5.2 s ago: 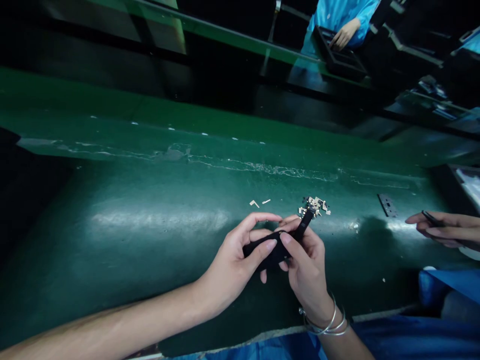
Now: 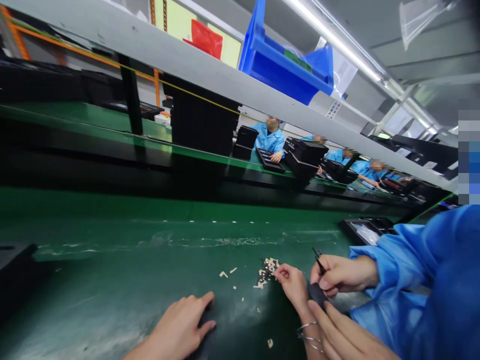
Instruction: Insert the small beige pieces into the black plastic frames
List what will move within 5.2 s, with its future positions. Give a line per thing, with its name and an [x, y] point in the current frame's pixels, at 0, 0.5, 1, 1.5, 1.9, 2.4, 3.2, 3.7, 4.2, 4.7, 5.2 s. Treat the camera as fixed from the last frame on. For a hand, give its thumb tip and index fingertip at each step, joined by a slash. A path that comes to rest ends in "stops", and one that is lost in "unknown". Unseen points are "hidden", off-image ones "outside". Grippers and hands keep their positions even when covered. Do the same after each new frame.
small beige and black piece: [275, 273] [253, 283] [246, 279] [250, 285] [257, 280] [262, 278] [246, 273] [247, 274] [243, 270] [245, 272] [243, 269]
left hand: [207, 320]/[210, 313] [247, 284]/[251, 282] [247, 279]/[245, 286] [250, 280]/[248, 288] [253, 289]/[258, 292] [248, 281]/[249, 285] [248, 271]/[246, 278] [249, 273]/[246, 285] [240, 274]/[245, 282] [243, 274]/[243, 287] [243, 272]/[240, 283]
right hand: [275, 272]/[273, 278] [258, 279]/[255, 284] [250, 282]/[248, 286] [252, 279]/[251, 284] [261, 274]/[259, 279] [267, 280]/[263, 279] [247, 271]/[247, 276] [249, 273]/[248, 278] [249, 273]/[242, 271] stops

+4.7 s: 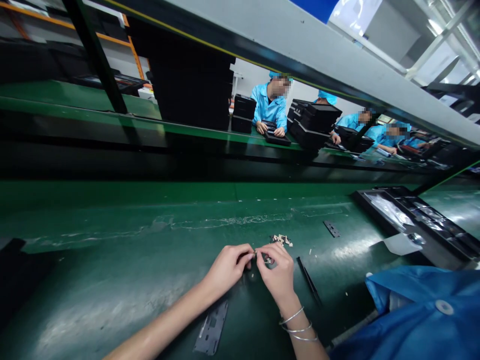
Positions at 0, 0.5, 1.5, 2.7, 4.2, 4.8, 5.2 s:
black plastic frame: [211, 326] [211, 326] [211, 326] [211, 326] [235, 288] [233, 289] [231, 288]
small beige and black piece: [255, 252] [253, 249] [256, 252] [254, 250] [250, 270] [247, 270] [245, 270]
left hand: [253, 254]/[254, 266] [252, 252]/[250, 263] [256, 251]/[257, 261] [253, 249]/[250, 260] [240, 270]/[234, 265] [243, 283]/[244, 268] [241, 284]/[244, 267]
right hand: [261, 253]/[255, 255] [259, 252]/[254, 253] [260, 252]/[260, 256] [263, 250]/[260, 256] [253, 266]/[255, 271] [247, 274]/[249, 277] [246, 273]/[248, 277]

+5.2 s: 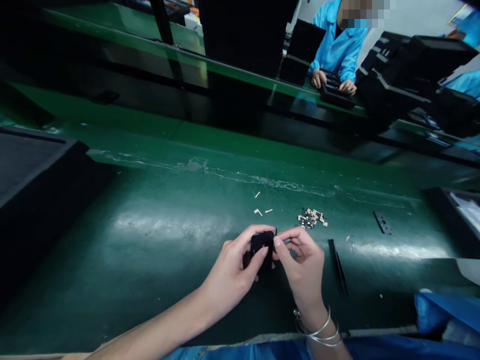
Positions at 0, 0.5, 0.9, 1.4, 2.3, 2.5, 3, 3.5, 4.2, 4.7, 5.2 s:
right hand: [276, 238]/[277, 243] [275, 240]/[277, 244] [275, 241]/[277, 244] [274, 240]/[275, 242] [273, 240]/[275, 241] [273, 239]/[275, 241] [273, 239]/[275, 241] [278, 234]/[279, 232] [279, 237]/[279, 241] stops

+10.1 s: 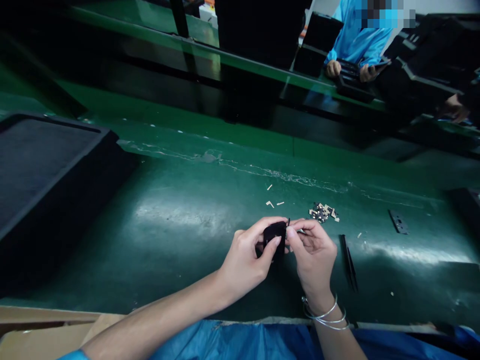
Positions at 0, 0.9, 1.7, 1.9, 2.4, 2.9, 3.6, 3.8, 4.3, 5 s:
black plastic frame: [275, 241] [274, 240] [276, 243] [274, 238] [282, 232] [277, 246] [267, 240] [265, 240] [264, 239] [275, 241]
small beige and black piece: [288, 224] [288, 223] [289, 225] [286, 220] [272, 222] [281, 221] [277, 231] [275, 233] [273, 232] [283, 226]
left hand: [282, 239]/[288, 224] [282, 239]/[287, 224] [285, 240]/[289, 225] [284, 235]/[285, 219] [286, 233]/[288, 208] [290, 239]/[301, 238] [274, 242]/[282, 254] [267, 244]/[273, 258] [263, 245]/[265, 260] [285, 241]/[295, 221]
right hand: [288, 229]/[290, 232] [288, 228]/[290, 230] [290, 229]/[291, 231] [287, 233]/[286, 233] [281, 242]/[281, 230] [293, 235]/[291, 228] [287, 237]/[278, 234] [284, 239]/[275, 238] [282, 242]/[272, 241] [288, 239]/[285, 238]

